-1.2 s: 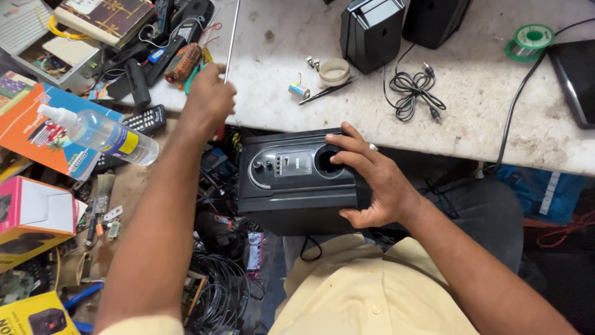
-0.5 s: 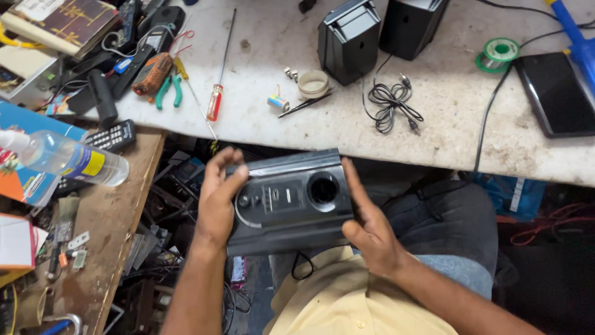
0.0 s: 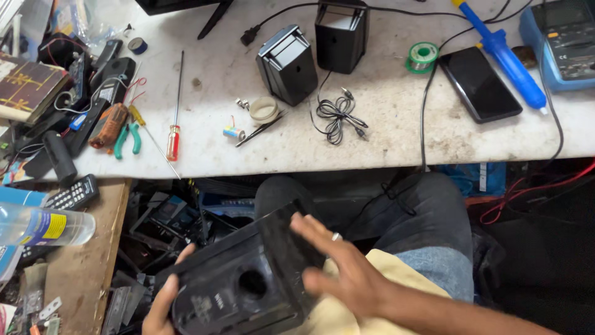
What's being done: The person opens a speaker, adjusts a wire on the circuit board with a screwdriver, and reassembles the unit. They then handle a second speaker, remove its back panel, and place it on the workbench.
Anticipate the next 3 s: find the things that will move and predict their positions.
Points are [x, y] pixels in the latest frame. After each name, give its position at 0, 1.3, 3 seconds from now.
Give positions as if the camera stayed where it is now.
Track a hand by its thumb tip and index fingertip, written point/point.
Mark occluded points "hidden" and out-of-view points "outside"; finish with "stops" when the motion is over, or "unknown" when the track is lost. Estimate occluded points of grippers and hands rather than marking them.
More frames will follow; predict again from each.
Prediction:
large black speaker unit: [240, 279] [475, 157] [469, 152]
left hand: [173, 270]/[192, 246] [342, 103]/[337, 109] [305, 81]/[330, 46]
right hand: [302, 281]/[299, 220] [532, 183]/[568, 151] [512, 185]/[561, 157]

